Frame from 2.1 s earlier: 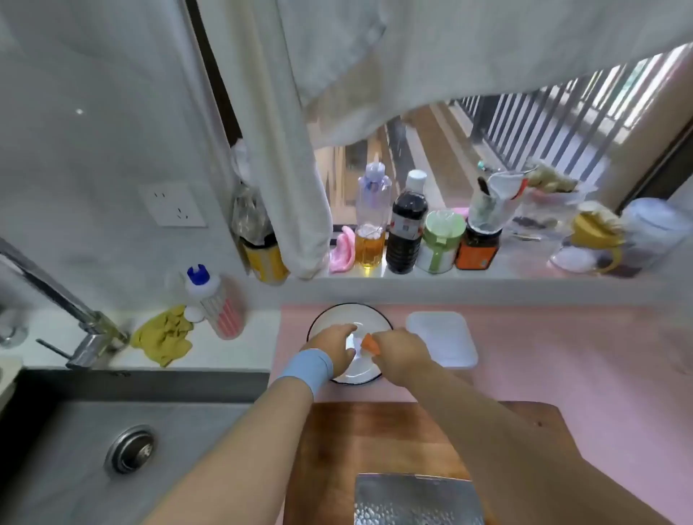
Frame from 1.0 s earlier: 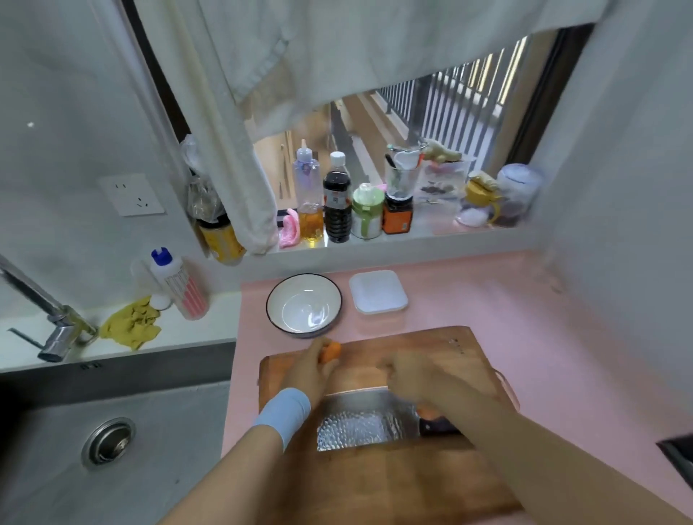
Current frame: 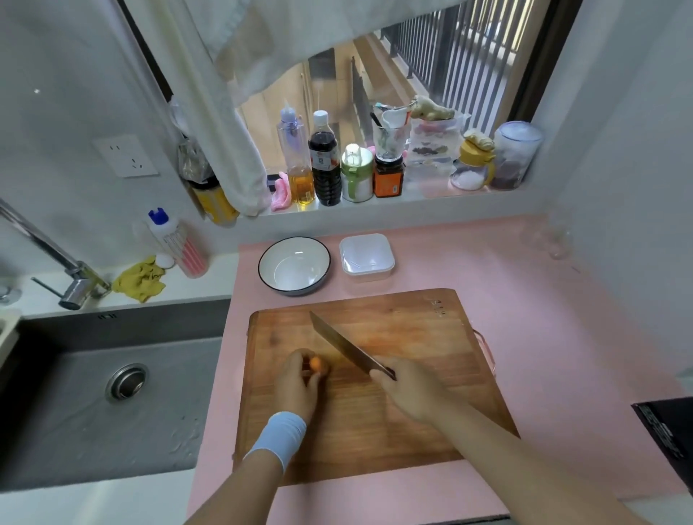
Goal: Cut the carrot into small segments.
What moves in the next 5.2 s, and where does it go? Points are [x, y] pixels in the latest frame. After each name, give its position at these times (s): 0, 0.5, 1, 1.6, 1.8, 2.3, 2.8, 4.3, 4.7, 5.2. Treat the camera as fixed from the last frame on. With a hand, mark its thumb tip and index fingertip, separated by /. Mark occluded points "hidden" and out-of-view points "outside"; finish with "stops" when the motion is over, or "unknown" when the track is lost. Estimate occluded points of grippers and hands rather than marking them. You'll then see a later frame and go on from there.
steel cleaver with dark handle: [353, 350] [338, 346] [328, 357] [323, 361] [324, 361] [328, 355] [325, 354] [332, 367] [334, 366] [327, 355]
right hand: [372, 368]/[364, 371] [361, 364]/[352, 379] [351, 367]/[336, 354] [356, 371]/[343, 349] [357, 374]/[345, 355] [362, 365]/[353, 370] [357, 365]/[350, 369] [364, 377]/[350, 358] [364, 375]/[348, 366] [361, 369]/[361, 386]

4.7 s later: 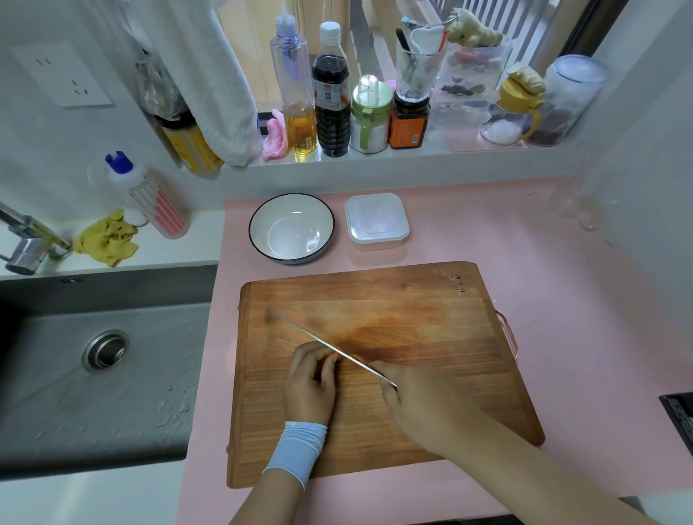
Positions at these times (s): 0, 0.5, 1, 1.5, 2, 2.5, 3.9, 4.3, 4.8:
steel cleaver with dark handle: [341, 353] [332, 340] [331, 339] [334, 339] [328, 337] [331, 335] [324, 338] stops
right hand: [382, 376]/[363, 361] [378, 368]/[379, 388] [377, 366]/[383, 389] [375, 371]/[386, 391] [360, 366]/[351, 376] [365, 364]/[373, 388] [365, 364]/[365, 382] [361, 361]/[358, 376] [357, 364]/[358, 377]

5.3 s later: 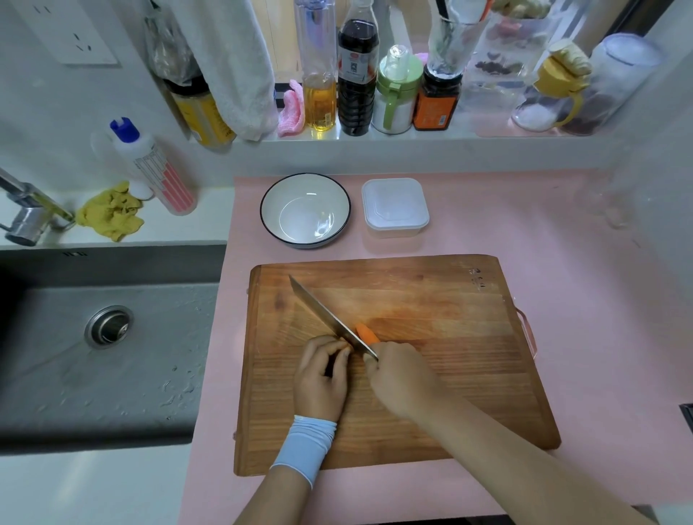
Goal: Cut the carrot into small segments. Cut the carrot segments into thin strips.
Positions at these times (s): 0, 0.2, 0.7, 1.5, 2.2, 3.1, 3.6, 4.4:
orange carrot piece: [348, 344] [347, 348] [348, 354] [349, 359] [343, 357] [340, 348] [345, 362] [327, 380]
steel cleaver with dark handle: [336, 322] [341, 327] [340, 323] [339, 327] [335, 326] [334, 323] [349, 321] [372, 321]
left hand: [344, 347]/[345, 344] [344, 347]/[345, 343] [342, 350]/[343, 347] [342, 350]/[344, 348] [340, 350]/[342, 348] [341, 350]/[343, 346] [344, 356]/[348, 344] [324, 358]/[329, 326]
right hand: [367, 351]/[366, 352] [375, 360]/[371, 373] [371, 352]/[383, 376] [378, 357]/[385, 380] [376, 353]/[372, 349] [366, 360]/[364, 380] [376, 353]/[383, 380] [418, 344]/[399, 327]

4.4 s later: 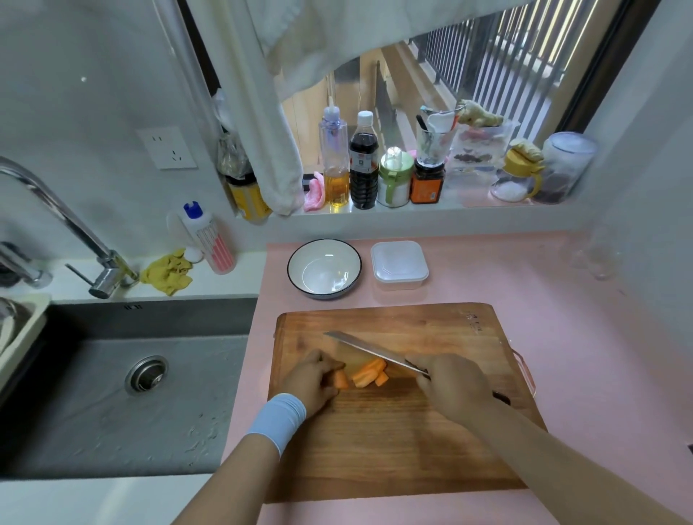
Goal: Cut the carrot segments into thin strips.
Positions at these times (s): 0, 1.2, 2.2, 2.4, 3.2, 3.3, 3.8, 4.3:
orange carrot piece: [340, 379] [337, 384] [405, 366] [405, 366] [405, 366] [405, 366] [419, 366] [417, 357]
steel cleaver with dark handle: [379, 353] [357, 356] [410, 339] [402, 337] [415, 347] [414, 348] [405, 361] [400, 375]
bunch of carrot slices: [367, 372] [367, 372] [350, 342] [346, 341] [329, 338] stops
flat carrot slice: hidden hidden [361, 352] [348, 341] stops
left hand: [339, 392]/[343, 363] [345, 389]/[344, 378] [350, 347]/[350, 330] [350, 341]/[352, 325] [370, 376]/[383, 363] [348, 369]/[360, 360] [401, 388]/[402, 391] [398, 387]/[403, 385]
right hand: [419, 372]/[403, 358] [386, 386]/[386, 406] [439, 371]/[446, 391] [431, 368]/[438, 389] [443, 376]/[446, 397] [441, 376]/[444, 397] [434, 383]/[425, 396] [438, 400]/[430, 393]

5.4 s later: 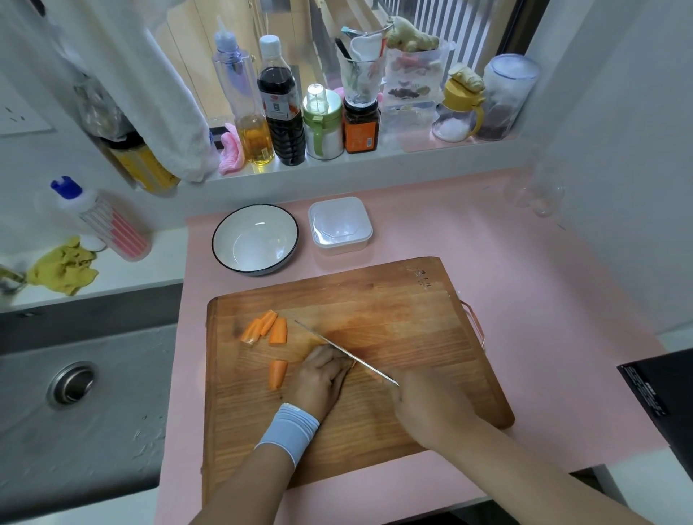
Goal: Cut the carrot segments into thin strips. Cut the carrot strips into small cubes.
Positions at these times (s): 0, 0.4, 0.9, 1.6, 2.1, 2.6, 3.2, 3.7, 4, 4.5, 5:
orange carrot piece: [350, 360] [348, 358] [349, 361] [347, 362] [349, 363] [347, 364] [348, 364] [346, 345] [343, 343] [319, 337] [346, 358]
steel cleaver with dark handle: [348, 353] [337, 341] [343, 346] [334, 338] [337, 344] [343, 348] [346, 344] [354, 364] [350, 369] [366, 316] [366, 316]
left hand: [349, 360]/[352, 360] [349, 361]/[351, 361] [348, 362]/[349, 363] [349, 361]/[348, 361] [347, 363]/[348, 364] [347, 363]/[348, 363] [346, 364]/[350, 363] [321, 323]/[325, 321] [339, 349]/[342, 344] [316, 342]/[315, 349] [348, 359]/[350, 347]
right hand: [392, 383]/[386, 384] [374, 368]/[374, 384] [376, 372]/[377, 387] [368, 364]/[374, 385] [371, 371]/[379, 394] [374, 373]/[382, 391] [376, 365]/[389, 386] [396, 359]/[379, 357] [401, 372]/[381, 362] [404, 338]/[402, 360] [396, 347]/[391, 367]

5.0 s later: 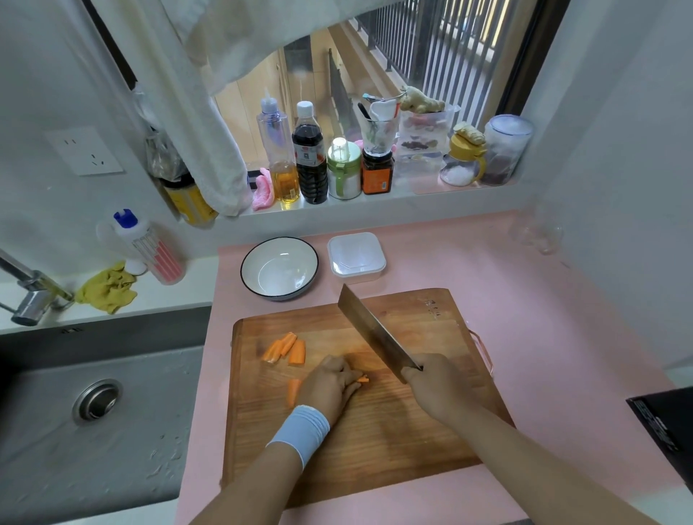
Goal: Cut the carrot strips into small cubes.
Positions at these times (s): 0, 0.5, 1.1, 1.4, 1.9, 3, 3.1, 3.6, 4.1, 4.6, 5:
orange carrot piece: [360, 379] [354, 385] [357, 385] [358, 384] [357, 388] [358, 385] [358, 385] [350, 389] stops
steel cleaver with dark handle: [380, 337] [373, 360] [370, 361] [366, 361] [360, 368] [348, 379] [352, 375] [359, 371] [353, 374] stops
left hand: [362, 379]/[364, 369] [351, 393]/[351, 368] [341, 398]/[351, 379] [342, 389]/[353, 379] [357, 397]/[359, 388] [355, 393]/[356, 390] [354, 395]/[356, 393] [354, 395]/[352, 388] [346, 395]/[342, 401] stops
right hand: [407, 367]/[403, 385] [403, 392]/[397, 411] [398, 394]/[394, 415] [395, 392]/[387, 411] [393, 401]/[389, 419] [378, 413]/[375, 409] [379, 410]/[376, 412] [383, 402]/[382, 415] [382, 409]/[383, 419] [373, 401]/[373, 412] [373, 407]/[375, 416]

